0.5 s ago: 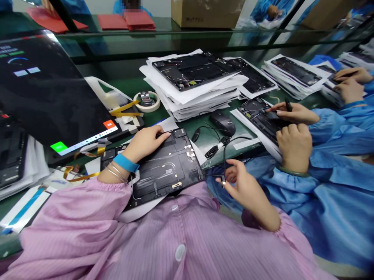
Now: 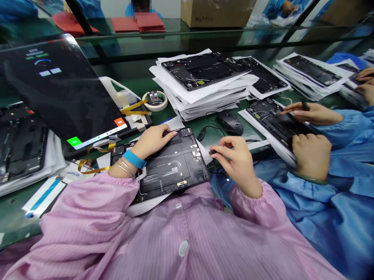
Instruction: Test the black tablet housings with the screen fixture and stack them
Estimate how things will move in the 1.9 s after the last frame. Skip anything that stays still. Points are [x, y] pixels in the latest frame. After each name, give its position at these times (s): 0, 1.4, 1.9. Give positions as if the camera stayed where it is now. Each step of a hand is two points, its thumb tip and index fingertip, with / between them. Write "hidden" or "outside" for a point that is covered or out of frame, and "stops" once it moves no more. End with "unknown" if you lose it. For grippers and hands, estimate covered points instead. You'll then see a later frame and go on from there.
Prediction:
black cable with USB plug: [215, 152] [209, 148] [209, 147]
left hand: [176, 133]/[170, 137] [5, 89]/[26, 84] [71, 135]/[57, 131]
right hand: [213, 152]/[209, 148] [202, 149]/[199, 145] [202, 149]/[199, 144]

